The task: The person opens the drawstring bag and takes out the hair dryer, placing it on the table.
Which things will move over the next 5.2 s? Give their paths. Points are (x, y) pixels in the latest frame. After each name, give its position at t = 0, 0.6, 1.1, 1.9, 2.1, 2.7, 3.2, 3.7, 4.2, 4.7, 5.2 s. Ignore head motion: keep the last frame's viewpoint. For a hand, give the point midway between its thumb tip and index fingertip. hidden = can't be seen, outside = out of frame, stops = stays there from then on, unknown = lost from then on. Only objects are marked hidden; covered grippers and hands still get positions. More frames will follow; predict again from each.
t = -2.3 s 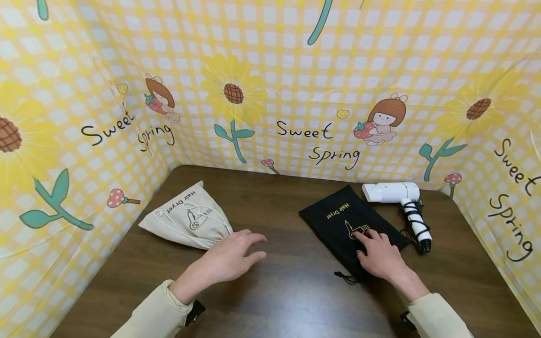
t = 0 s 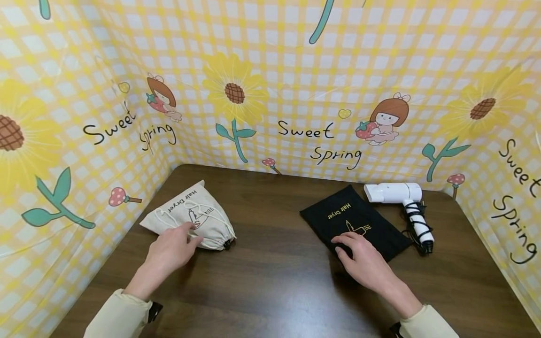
beige drawstring hair dryer bag: (188, 214) (189, 213) (191, 213) (193, 211) (194, 211) (199, 211) (209, 211) (219, 212) (223, 214) (224, 217) (223, 219)
left hand: (191, 231) (193, 233) (197, 232) (197, 232) (199, 232) (202, 232) (210, 232) (217, 233) (221, 236) (220, 241) (209, 263)

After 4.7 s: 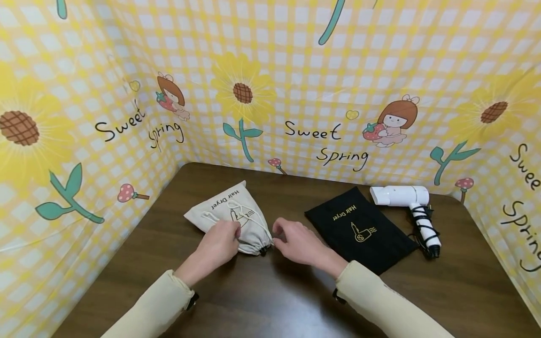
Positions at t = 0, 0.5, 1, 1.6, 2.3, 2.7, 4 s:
left hand: (225, 239) (214, 261) (206, 266) (204, 260) (234, 245) stops
right hand: (264, 236) (259, 226) (279, 218) (286, 224) (258, 234) (257, 235) (255, 239)

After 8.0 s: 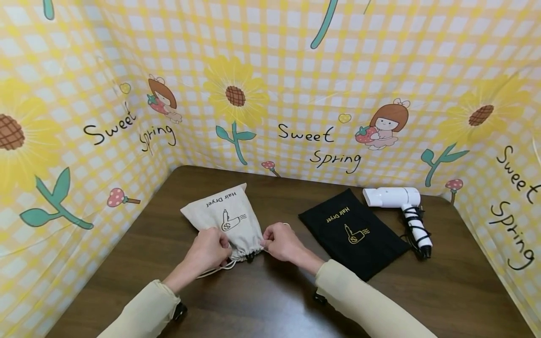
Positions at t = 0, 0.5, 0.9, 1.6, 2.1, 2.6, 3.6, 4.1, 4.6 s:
right hand: (254, 242) (255, 241) (254, 241) (255, 242) (256, 241) (255, 241) (259, 237) stops

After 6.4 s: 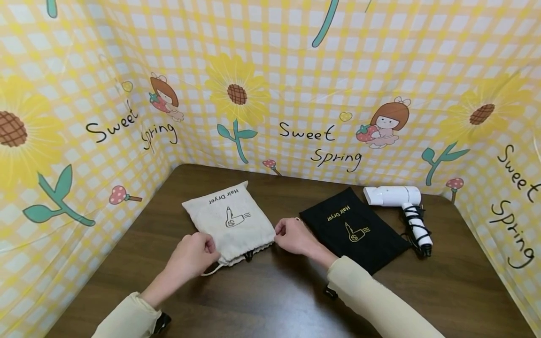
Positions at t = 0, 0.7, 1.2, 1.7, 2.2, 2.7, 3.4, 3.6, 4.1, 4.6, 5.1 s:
beige drawstring hair dryer bag: (230, 221) (229, 219) (230, 218) (229, 218) (230, 219) (229, 219) (233, 225) (233, 225) (235, 227) (234, 232) (235, 236)
dark hair dryer: (249, 255) (249, 255) (249, 255) (249, 255) (249, 255) (249, 255) (249, 255) (249, 255) (259, 255) (269, 255) hidden
left hand: (208, 253) (224, 255) (216, 252) (219, 251) (213, 255) (209, 258) (209, 198) (202, 187) (202, 197) (195, 209) (192, 219)
right hand: (267, 235) (263, 238) (267, 234) (264, 235) (271, 231) (271, 232) (271, 238) (267, 246) (268, 253) stops

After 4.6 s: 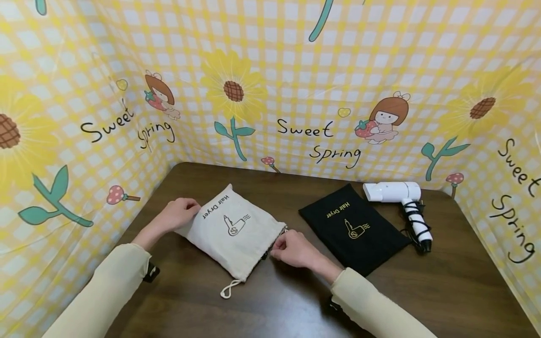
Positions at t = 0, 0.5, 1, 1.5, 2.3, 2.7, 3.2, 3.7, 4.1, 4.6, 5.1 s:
beige drawstring hair dryer bag: (232, 231) (233, 234) (231, 240) (231, 239) (230, 240) (231, 240) (231, 240) (231, 240) (230, 239) (225, 239) (223, 239)
dark hair dryer: (267, 254) hidden hidden hidden (279, 245) (280, 247) (281, 250) (280, 250) (282, 249) (277, 248) (274, 248)
left hand: (193, 208) (190, 219) (187, 226) (190, 225) (189, 225) (191, 226) (190, 228) (187, 228) (189, 228) (185, 226) (184, 224)

